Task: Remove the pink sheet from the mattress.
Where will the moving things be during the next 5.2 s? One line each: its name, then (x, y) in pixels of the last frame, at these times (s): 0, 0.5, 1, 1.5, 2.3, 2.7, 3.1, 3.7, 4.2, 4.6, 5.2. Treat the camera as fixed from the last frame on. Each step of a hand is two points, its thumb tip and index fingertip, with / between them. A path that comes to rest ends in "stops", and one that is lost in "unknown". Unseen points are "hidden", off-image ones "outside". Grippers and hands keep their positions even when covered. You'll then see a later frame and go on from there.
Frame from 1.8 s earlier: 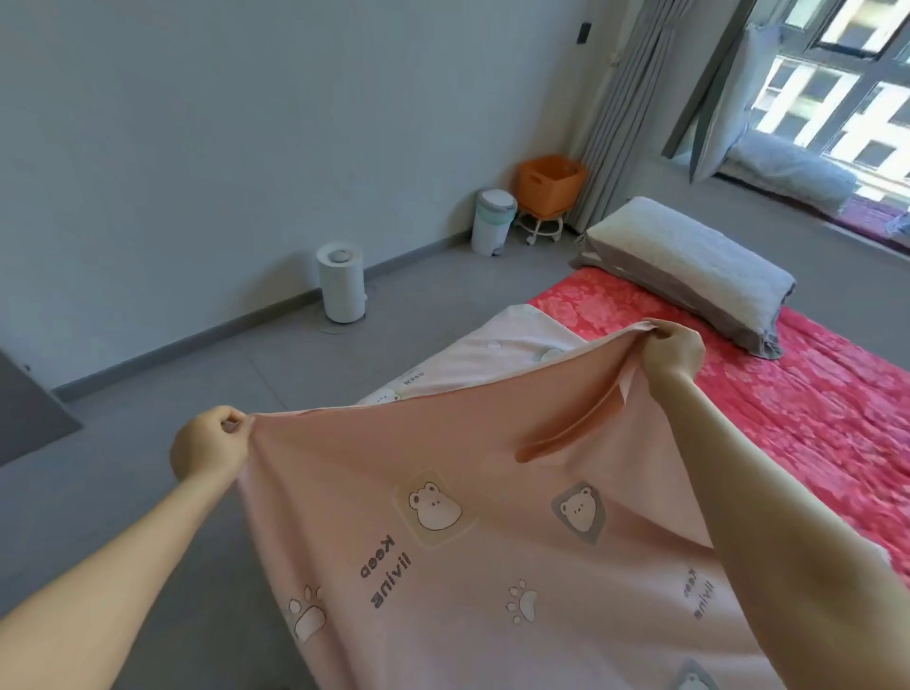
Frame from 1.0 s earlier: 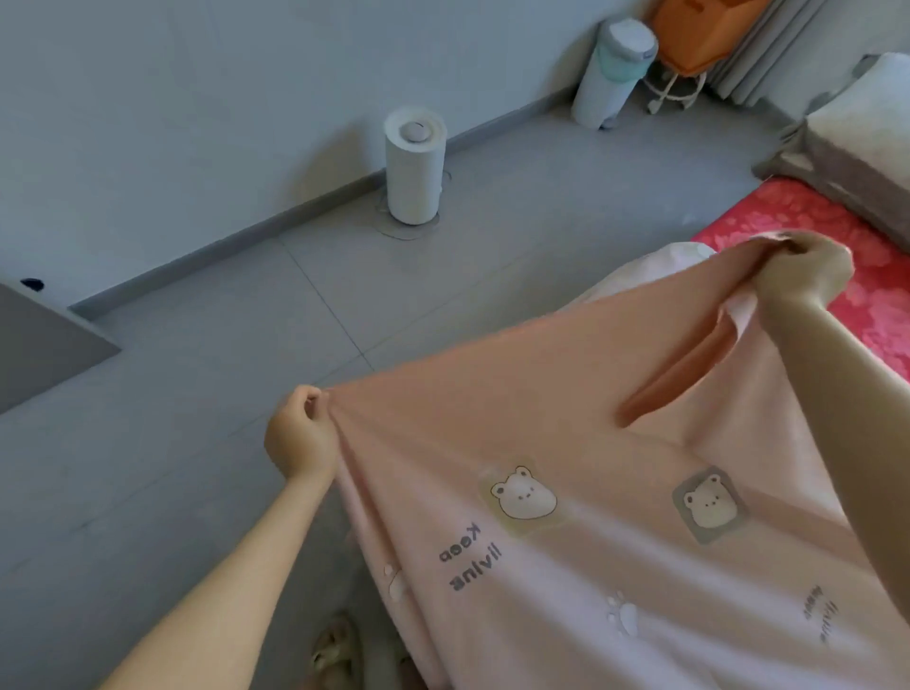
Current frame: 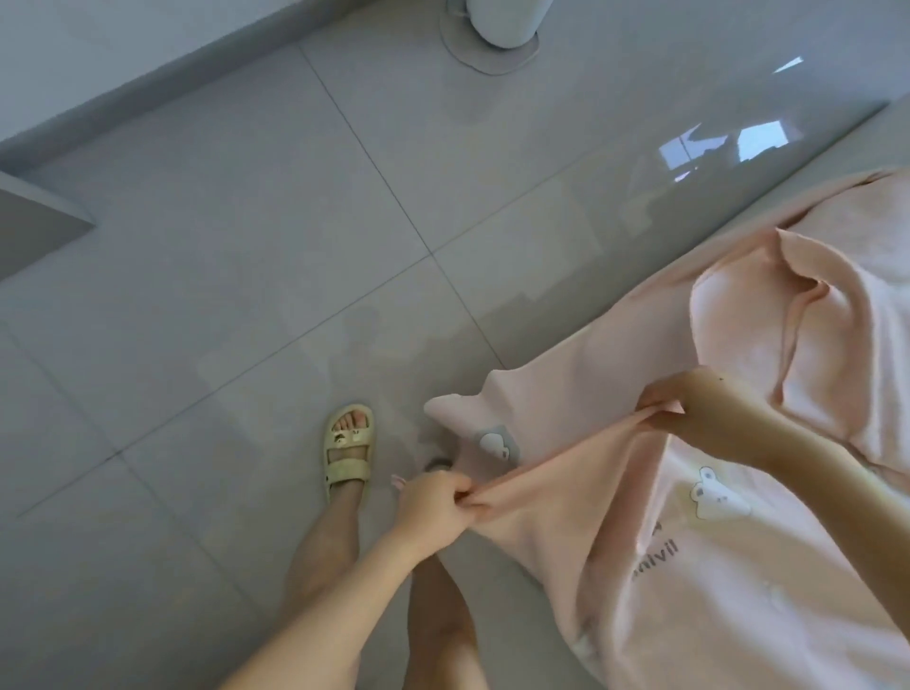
pink bear-print sheet: (739, 498) (630, 450) (583, 424) (555, 367) (544, 415) (551, 355) (684, 345) outside hidden hidden hidden
left hand: (491, 504)/(464, 515) (371, 408)/(368, 419) (392, 426)/(383, 424) (432, 414)/(420, 424) (448, 424)/(457, 407) (409, 376)/(387, 375) (447, 388)/(450, 360) (497, 534)/(491, 542) outside unknown
right hand: (641, 414)/(635, 422) (562, 310)/(553, 313) (530, 288)/(524, 292) (433, 413)/(419, 389) (466, 395)/(478, 385) (454, 391)/(463, 386) (479, 387)/(466, 408) (838, 496)/(789, 500) outside unknown

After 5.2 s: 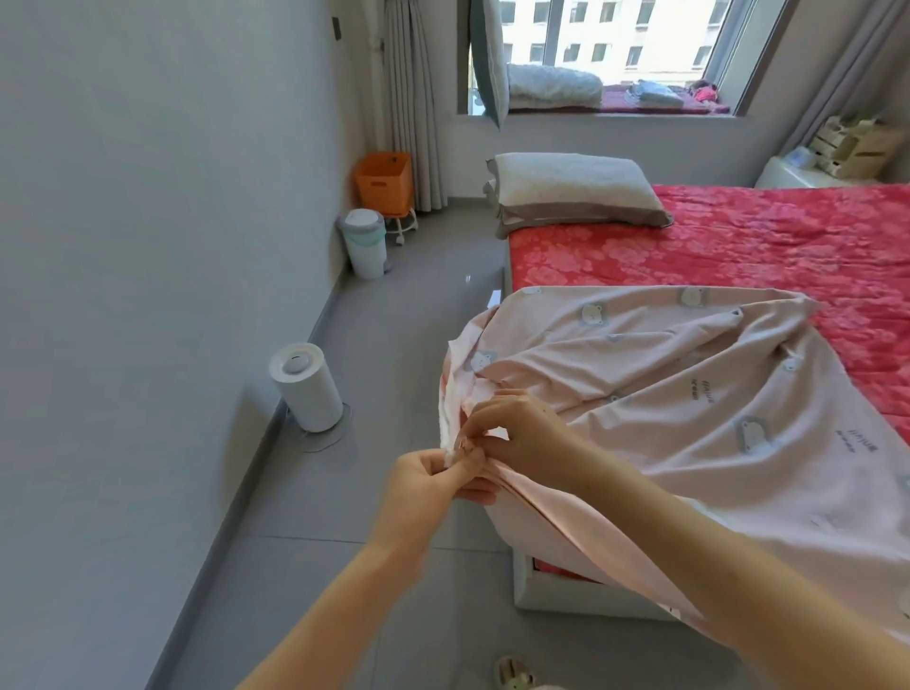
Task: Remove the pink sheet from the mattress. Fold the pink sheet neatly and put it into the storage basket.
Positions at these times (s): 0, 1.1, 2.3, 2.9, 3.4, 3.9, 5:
pink bear-print sheet: (682, 427) (807, 354) (871, 282) (834, 271) (756, 269) (736, 309) (825, 296)
left hand: (484, 448)/(494, 468) (835, 198)/(832, 61) outside outside (696, 52)/(693, 63) (787, 221)/(771, 251) (807, 159)/(785, 137)
right hand: (464, 436)/(457, 445) (787, 225)/(762, 249) outside outside (888, 256)/outside (746, 259)/(745, 275) (901, 310)/(879, 321)

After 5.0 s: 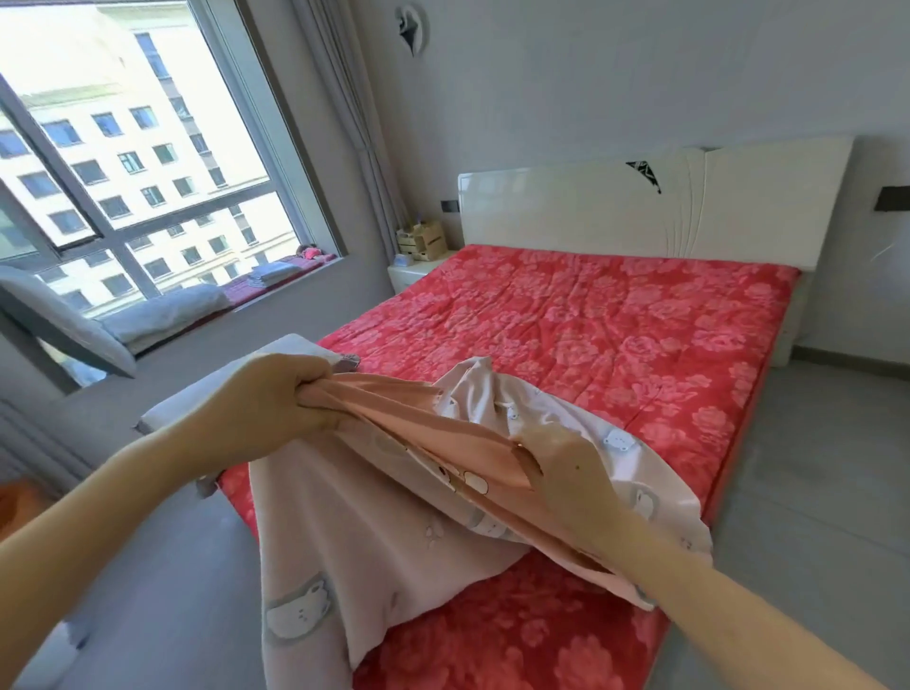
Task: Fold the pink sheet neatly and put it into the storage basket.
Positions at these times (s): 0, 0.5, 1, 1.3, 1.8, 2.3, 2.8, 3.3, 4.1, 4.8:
pink bear-print sheet: (469, 491) (466, 493) (457, 488) (455, 485) (469, 496) (495, 510) (507, 510) (505, 491) (505, 483) (499, 483)
left hand: (349, 408)/(314, 405) (353, 408)/(322, 401) (364, 411)/(343, 395) (385, 416)/(348, 390) (342, 447)/(331, 416) (343, 515)/(352, 466) (414, 510)/(378, 537) (388, 488)/(372, 509) (383, 482)/(374, 487) (392, 527)/(370, 531)
right hand: (521, 442)/(519, 452) (513, 424)/(517, 422) (477, 481)/(471, 471) (454, 514)/(459, 473) (499, 478)/(478, 465) (528, 447)/(522, 454) (473, 481)/(465, 476) (489, 541)/(490, 550) (594, 529)/(584, 529) (444, 541)/(447, 551)

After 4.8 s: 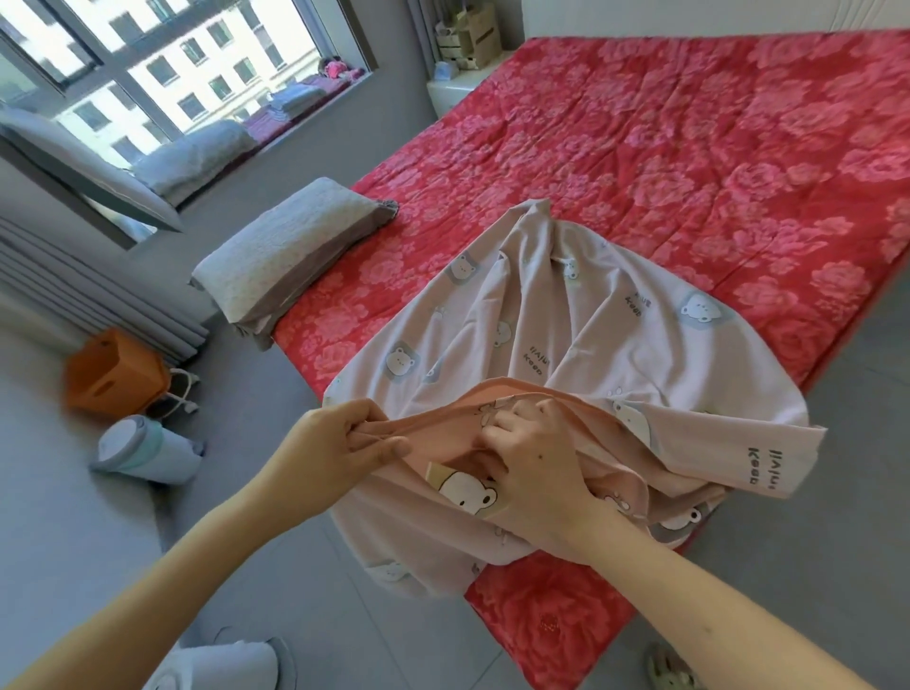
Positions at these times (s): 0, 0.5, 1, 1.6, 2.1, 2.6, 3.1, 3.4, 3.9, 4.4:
pink bear-print sheet: (555, 384) (520, 413) (478, 439) (495, 575) (468, 565) (485, 556) outside outside outside outside
left hand: (413, 440)/(385, 444) (390, 539)/(379, 520) (307, 551)/(274, 556) outside outside outside outside outside outside outside
right hand: (482, 445)/(486, 454) (439, 495)/(446, 509) (409, 508)/(405, 507) outside (483, 538)/(501, 544) (500, 653)/(444, 630) outside outside outside outside

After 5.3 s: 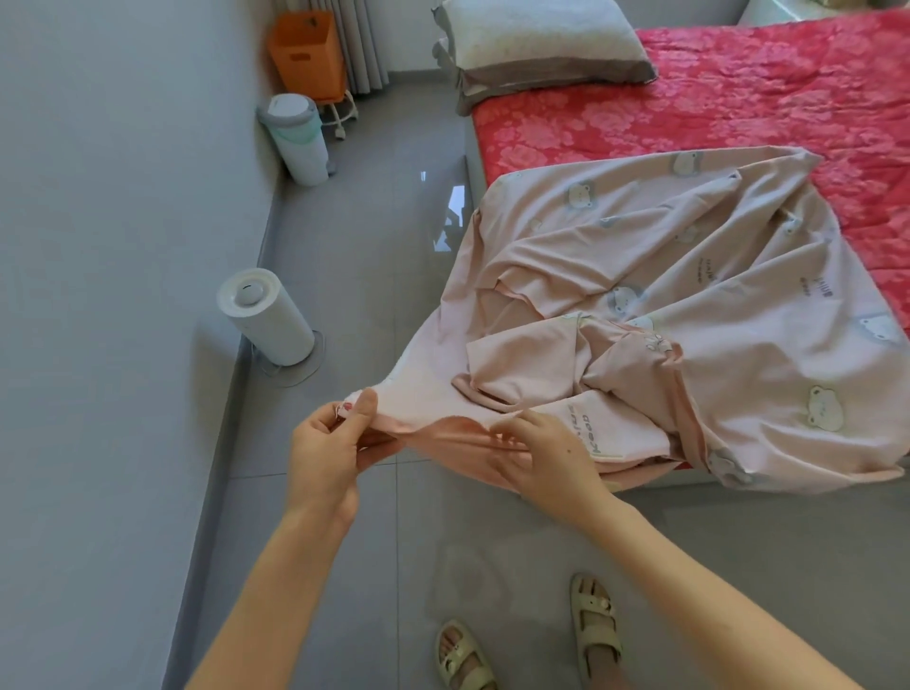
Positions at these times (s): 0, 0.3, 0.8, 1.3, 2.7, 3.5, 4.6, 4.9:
pink bear-print sheet: (654, 327) (672, 316) outside outside (650, 336) (606, 322) (547, 371) (536, 392)
left hand: (373, 390)/(373, 418) (372, 336)/(379, 359) outside unknown
right hand: (496, 456)/(492, 434) (539, 388)/(537, 389) (789, 290)/(799, 284) (873, 140)/(861, 161) (578, 526)/(577, 531) (602, 342)/(607, 344) (480, 473)/(488, 457) (493, 476)/(499, 484)

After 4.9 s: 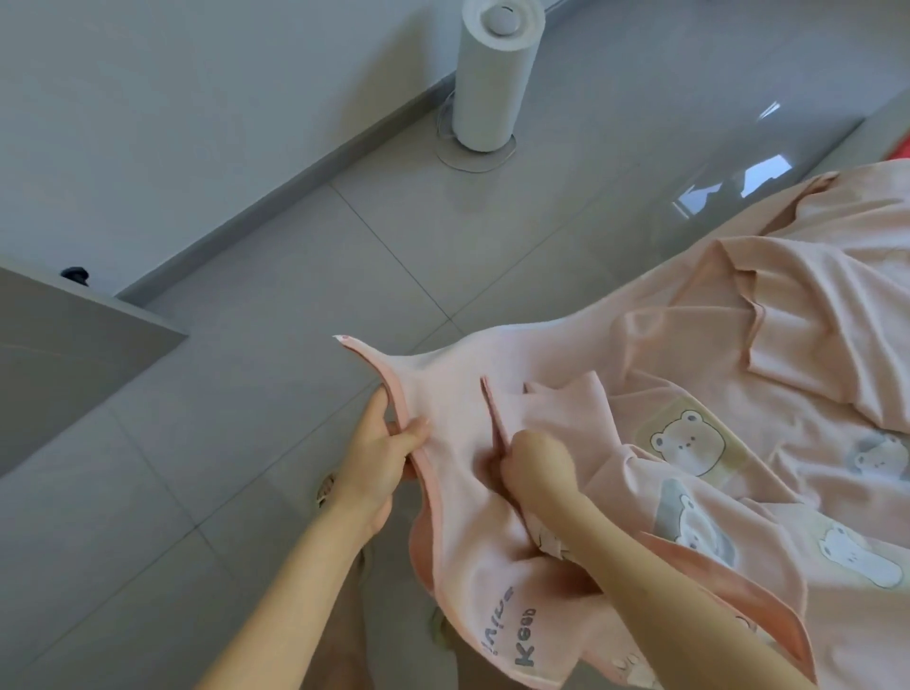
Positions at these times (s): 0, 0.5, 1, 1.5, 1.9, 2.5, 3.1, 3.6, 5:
pink bear-print sheet: (682, 441) (618, 387) (597, 412) (663, 433) (687, 440) (824, 494) outside hidden hidden
left hand: (429, 419)/(427, 382) (409, 411)/(409, 341) (392, 414)/(410, 364) (396, 354)/(438, 370) (428, 397)/(450, 378) (462, 336)/(487, 332) (641, 280)/(680, 237) (847, 328)/(905, 254) unknown
right hand: (513, 444)/(510, 458) (400, 363)/(398, 394) (378, 381)/(368, 408) (416, 409)/(409, 422) (457, 374)/(440, 380) (508, 410)/(520, 409) (845, 552)/(852, 577) (832, 573)/(874, 604) unknown

